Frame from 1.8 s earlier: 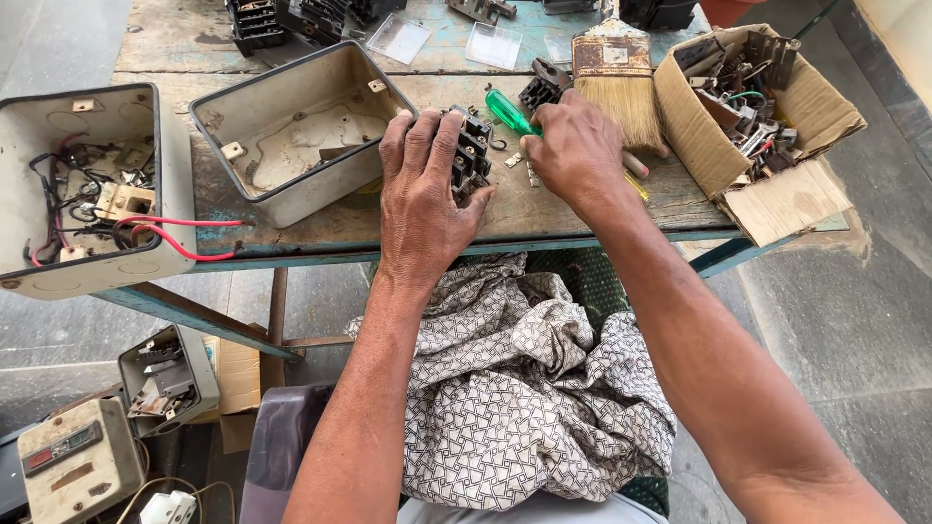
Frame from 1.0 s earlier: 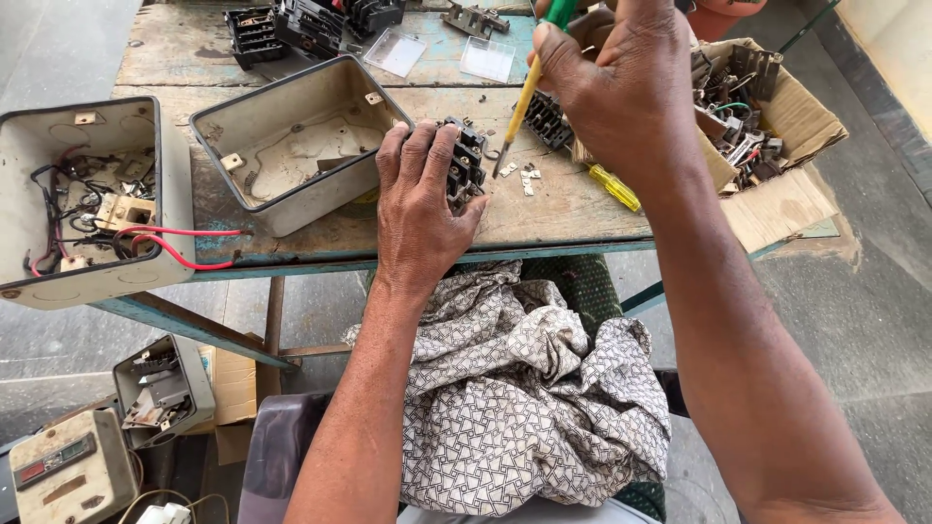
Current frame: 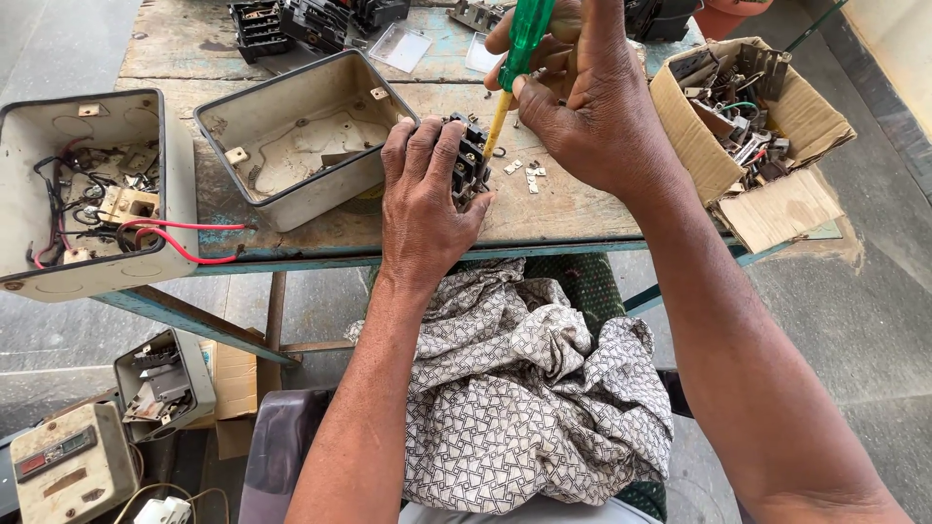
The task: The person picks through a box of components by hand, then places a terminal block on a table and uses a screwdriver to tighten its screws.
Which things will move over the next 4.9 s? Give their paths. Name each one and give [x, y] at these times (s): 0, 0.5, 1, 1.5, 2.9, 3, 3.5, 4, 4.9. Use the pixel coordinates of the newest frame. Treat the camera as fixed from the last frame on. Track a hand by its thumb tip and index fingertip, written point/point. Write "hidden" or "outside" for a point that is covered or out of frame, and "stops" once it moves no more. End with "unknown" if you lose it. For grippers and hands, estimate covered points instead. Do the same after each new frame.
green-handled screwdriver: [508, 87] [506, 89] [507, 89] [508, 94] [511, 101] [504, 88] [466, 78] [444, 16] outside
right hand: [514, 78]/outside [518, 78]/outside [497, 67]/outside [511, 58]/outside outside/[513, 32] outside/[511, 50] outside/[519, 9] outside/[531, 36] outside

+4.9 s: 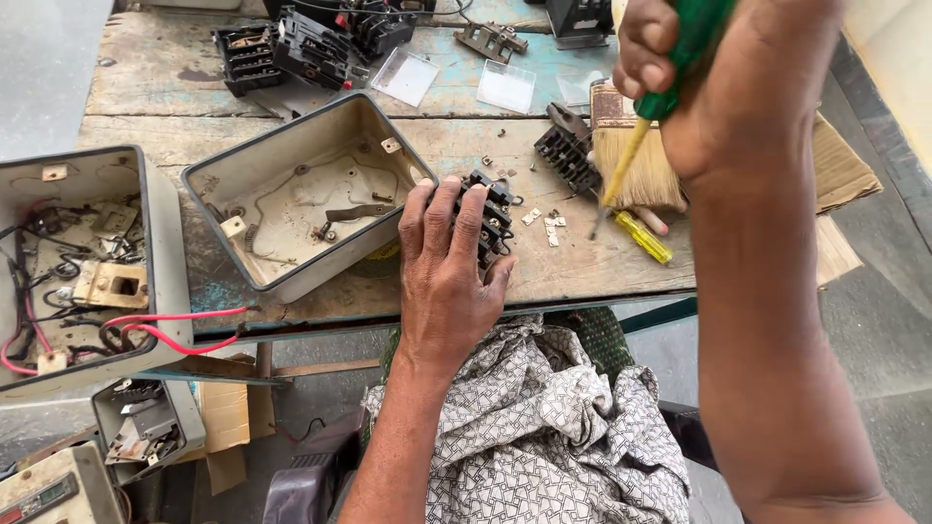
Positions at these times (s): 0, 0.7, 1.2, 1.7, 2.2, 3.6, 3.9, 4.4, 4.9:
green-handled screwdriver: [651, 109] [517, 142] [565, 191] stops
short black jumper wire: [515, 198] [515, 198] [515, 198] [520, 191] [529, 219] [527, 298] [526, 294] [510, 276] [502, 274]
left hand: [512, 264]/[482, 187] [517, 237]/[473, 187] [516, 235]/[480, 191] [529, 244]/[486, 186] [513, 266]/[490, 245] [525, 297]/[529, 292] [525, 291]/[523, 286] [500, 282]/[453, 217] [485, 272]/[465, 215]
right hand: outside/[676, 17] [503, 160]/[507, 127] [533, 178]/[526, 165] [528, 211]/[531, 200] [535, 243]/[539, 232] [541, 320]/[536, 293] [537, 299]/[541, 283] [524, 273]/[522, 260] [514, 270]/[517, 261]

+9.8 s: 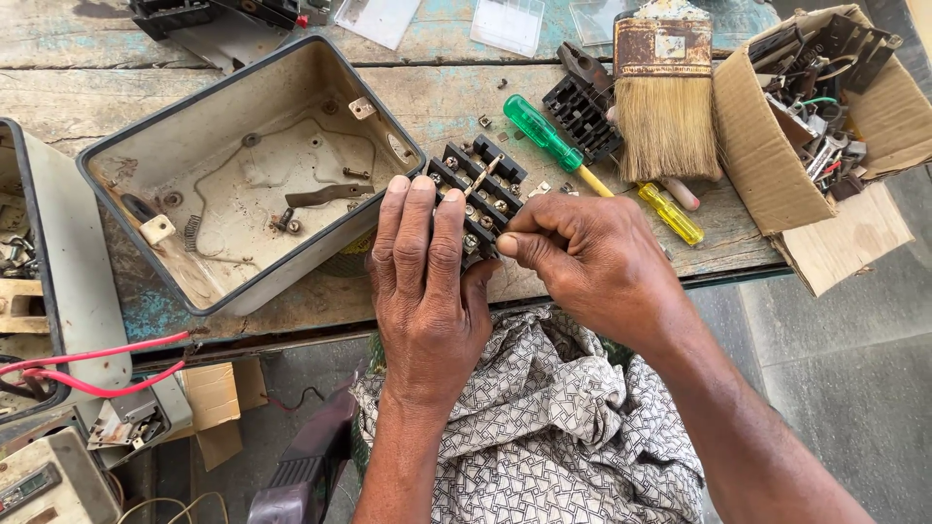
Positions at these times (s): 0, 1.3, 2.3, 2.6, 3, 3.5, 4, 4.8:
green-handled screwdriver: [578, 169] [578, 169] [578, 169] [578, 169] [561, 147] [727, 132] hidden hidden
short black jumper wire: [495, 247] [491, 242] [496, 236] [504, 228] stops
left hand: [493, 255]/[454, 197] [488, 247]/[448, 191] [504, 244]/[446, 189] [505, 248]/[450, 189] [506, 246]/[453, 188] [502, 244]/[451, 180] [498, 242]/[471, 177] [499, 246]/[475, 183]
right hand: [508, 246]/[514, 248] [493, 235]/[507, 230] [508, 237]/[515, 232] [573, 160]/[585, 138] [544, 157]/[567, 144] [722, 82]/outside [629, 60]/[689, 30] [578, 76]/outside

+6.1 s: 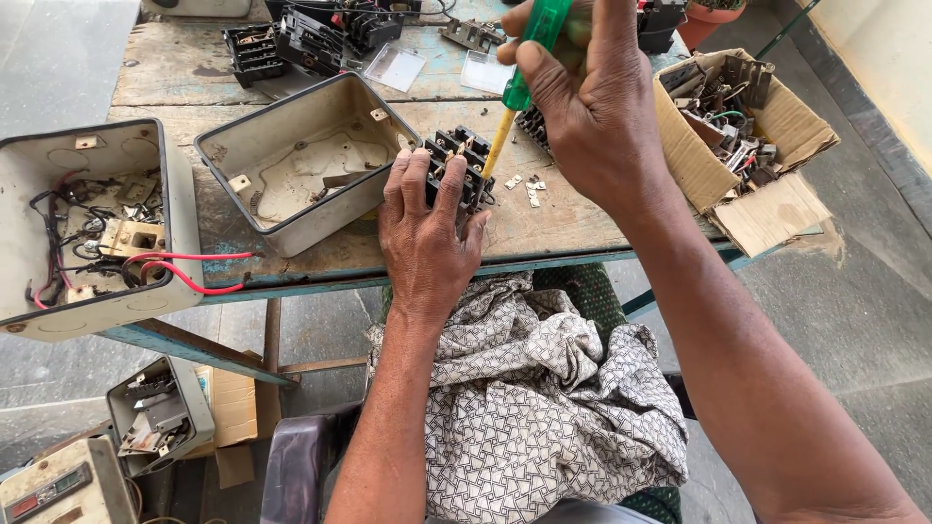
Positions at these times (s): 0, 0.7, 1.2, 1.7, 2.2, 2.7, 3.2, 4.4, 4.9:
green-handled screwdriver: [514, 99] [513, 92] [508, 110] [524, 116] [522, 119] [520, 124] [516, 126] [519, 122] [513, 127]
right hand: [525, 58]/outside [496, 69]/outside [502, 70]/outside [498, 85]/outside [504, 83]/outside [511, 82]/outside [528, 22]/[500, 36] outside/[564, 69] outside/[568, 71]

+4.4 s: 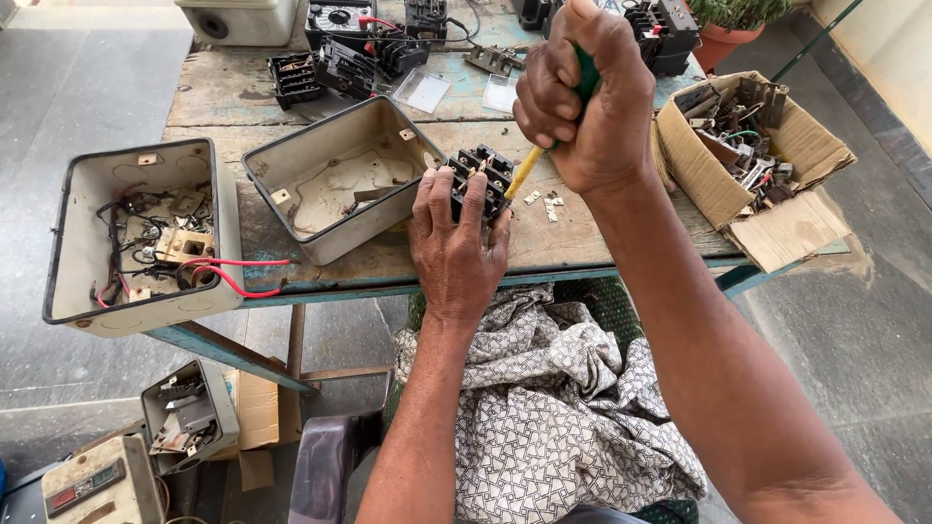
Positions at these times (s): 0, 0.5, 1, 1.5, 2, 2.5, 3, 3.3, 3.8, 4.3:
green-handled screwdriver: [546, 137] [548, 139] [541, 134] [522, 135] [528, 133] [525, 129] [513, 129] [518, 124] [575, 104] [506, 139]
left hand: [508, 216]/[481, 176] [507, 219]/[478, 175] [507, 221]/[480, 178] [506, 218]/[479, 177] [509, 223]/[481, 171] [512, 226]/[482, 172] [510, 225]/[482, 171] [504, 220]/[479, 170] [502, 219]/[477, 168] [510, 207]/[466, 149]
right hand: [596, 12]/[582, 91] [609, 15]/[586, 92] [605, 4]/[567, 88] [540, 1]/[545, 73] [553, 12]/[553, 85] outside/[536, 70] [531, 0]/[517, 72] [528, 17]/[538, 67] outside/[548, 49] [504, 150]/[500, 113]

